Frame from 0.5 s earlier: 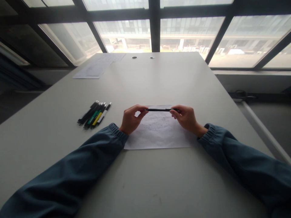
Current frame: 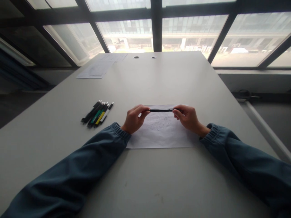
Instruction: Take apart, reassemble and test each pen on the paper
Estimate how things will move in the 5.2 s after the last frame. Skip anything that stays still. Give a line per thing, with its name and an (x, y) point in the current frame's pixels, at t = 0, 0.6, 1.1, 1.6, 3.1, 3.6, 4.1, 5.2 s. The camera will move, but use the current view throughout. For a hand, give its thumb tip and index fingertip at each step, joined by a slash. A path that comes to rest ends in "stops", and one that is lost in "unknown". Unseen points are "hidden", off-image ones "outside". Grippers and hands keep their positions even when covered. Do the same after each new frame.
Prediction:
left hand: (149, 112)/(149, 111) (149, 112)/(150, 112) (148, 112)/(147, 118) (152, 114)/(150, 107) (153, 114)/(149, 105) (151, 112)/(150, 110) (150, 112)/(150, 111) (153, 115)/(152, 107)

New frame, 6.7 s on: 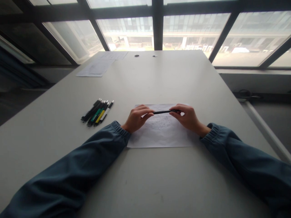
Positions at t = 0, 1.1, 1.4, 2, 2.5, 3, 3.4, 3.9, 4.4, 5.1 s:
black pen barrel: (166, 112) (174, 107) (176, 105) (175, 104) (170, 110) (169, 111) stops
thin ink refill: hidden (154, 107) (150, 105) (156, 110) (160, 116) (161, 117) (160, 119) (161, 119) (161, 117) (165, 118)
left hand: (154, 115)/(155, 114) (147, 108)/(148, 108) (142, 105)/(143, 106) (147, 110)/(148, 110) (153, 117)/(153, 117) (154, 118)/(155, 119) (154, 119)/(154, 120) (154, 120)/(154, 120) (154, 118)/(153, 118) (154, 120)/(154, 121)
right hand: (170, 113)/(169, 111) (176, 108)/(176, 109) (179, 106)/(179, 107) (178, 105)/(177, 106) (172, 111)/(171, 111) (170, 113)/(169, 112) (171, 114)/(170, 113) (170, 115)/(168, 113) (169, 118)/(169, 120) (173, 117)/(175, 120)

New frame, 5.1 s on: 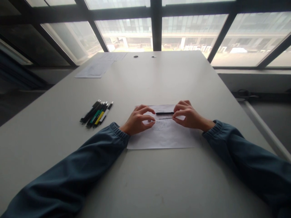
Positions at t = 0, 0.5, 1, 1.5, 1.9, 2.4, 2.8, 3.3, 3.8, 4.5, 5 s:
small pen spring: hidden hidden (155, 124) (155, 124) (155, 124) (155, 124) (155, 124) (156, 120) (154, 116) (155, 118) hidden
left hand: (154, 121)/(154, 122) (154, 123)/(155, 123) (149, 112)/(152, 113) (151, 114)/(149, 117) (154, 121)/(153, 122) (155, 123)/(154, 123) (154, 123)/(154, 124) (154, 121)/(154, 122) (153, 117)/(152, 117) (154, 118)/(153, 119) (155, 120)/(156, 118)
right hand: (173, 118)/(175, 121) (173, 120)/(173, 121) (178, 106)/(177, 108) (179, 106)/(176, 107) (173, 115)/(172, 117) (172, 119)/(172, 121) (172, 119)/(172, 122) (172, 116)/(172, 118) (172, 114)/(173, 116) (169, 119)/(168, 118) (168, 120)/(167, 122)

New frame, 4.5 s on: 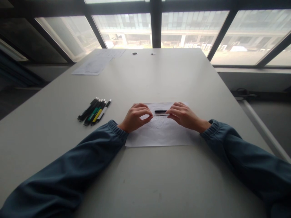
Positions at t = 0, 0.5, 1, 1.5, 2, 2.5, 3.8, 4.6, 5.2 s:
black pen barrel: (165, 111) (165, 111) (165, 111) (165, 111) (165, 111) (165, 111) (165, 111) (168, 110) (175, 101)
thin ink refill: (161, 116) (160, 116) (161, 113) (161, 113) (160, 114) (159, 114) (159, 116) (155, 112) (151, 102)
small pen tip cone: (148, 119) (148, 119) (148, 119) (147, 117) (151, 115) (151, 115) (149, 116) (147, 113) (140, 106)
left hand: (152, 116)/(151, 117) (154, 118)/(155, 116) (151, 119)/(152, 113) (148, 119)/(148, 118) (151, 116)/(150, 116) (152, 116)/(150, 116) (150, 116)/(152, 117) (149, 113)/(149, 114) (142, 106)/(143, 107)
right hand: (168, 117)/(167, 116) (166, 118)/(166, 120) (169, 113)/(168, 116) (169, 113)/(169, 115) (168, 114)/(168, 117) (168, 114)/(168, 117) (172, 107)/(168, 106) (169, 110)/(168, 111) (178, 102)/(175, 102)

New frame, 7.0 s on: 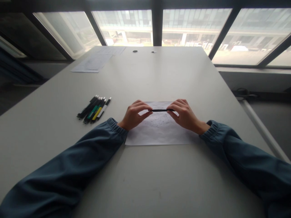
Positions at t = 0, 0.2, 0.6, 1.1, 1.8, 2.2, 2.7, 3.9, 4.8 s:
left hand: (153, 113)/(152, 111) (153, 113)/(153, 112) (154, 114)/(154, 112) (153, 114)/(153, 111) (154, 115)/(153, 112) (155, 116)/(153, 113) (154, 116)/(154, 113) (151, 111)/(146, 118) (154, 115)/(153, 113)
right hand: (168, 111)/(167, 112) (168, 112)/(167, 112) (168, 113)/(167, 113) (167, 113)/(167, 114) (167, 114)/(167, 114) (168, 114)/(167, 116) stops

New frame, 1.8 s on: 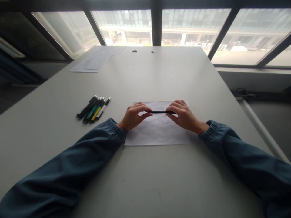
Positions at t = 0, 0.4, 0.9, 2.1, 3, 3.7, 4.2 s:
left hand: (153, 115)/(152, 112) (154, 116)/(152, 113) (154, 116)/(153, 113) (150, 111)/(146, 118) (153, 115)/(152, 113) (151, 111)/(145, 118) (153, 115)/(149, 115)

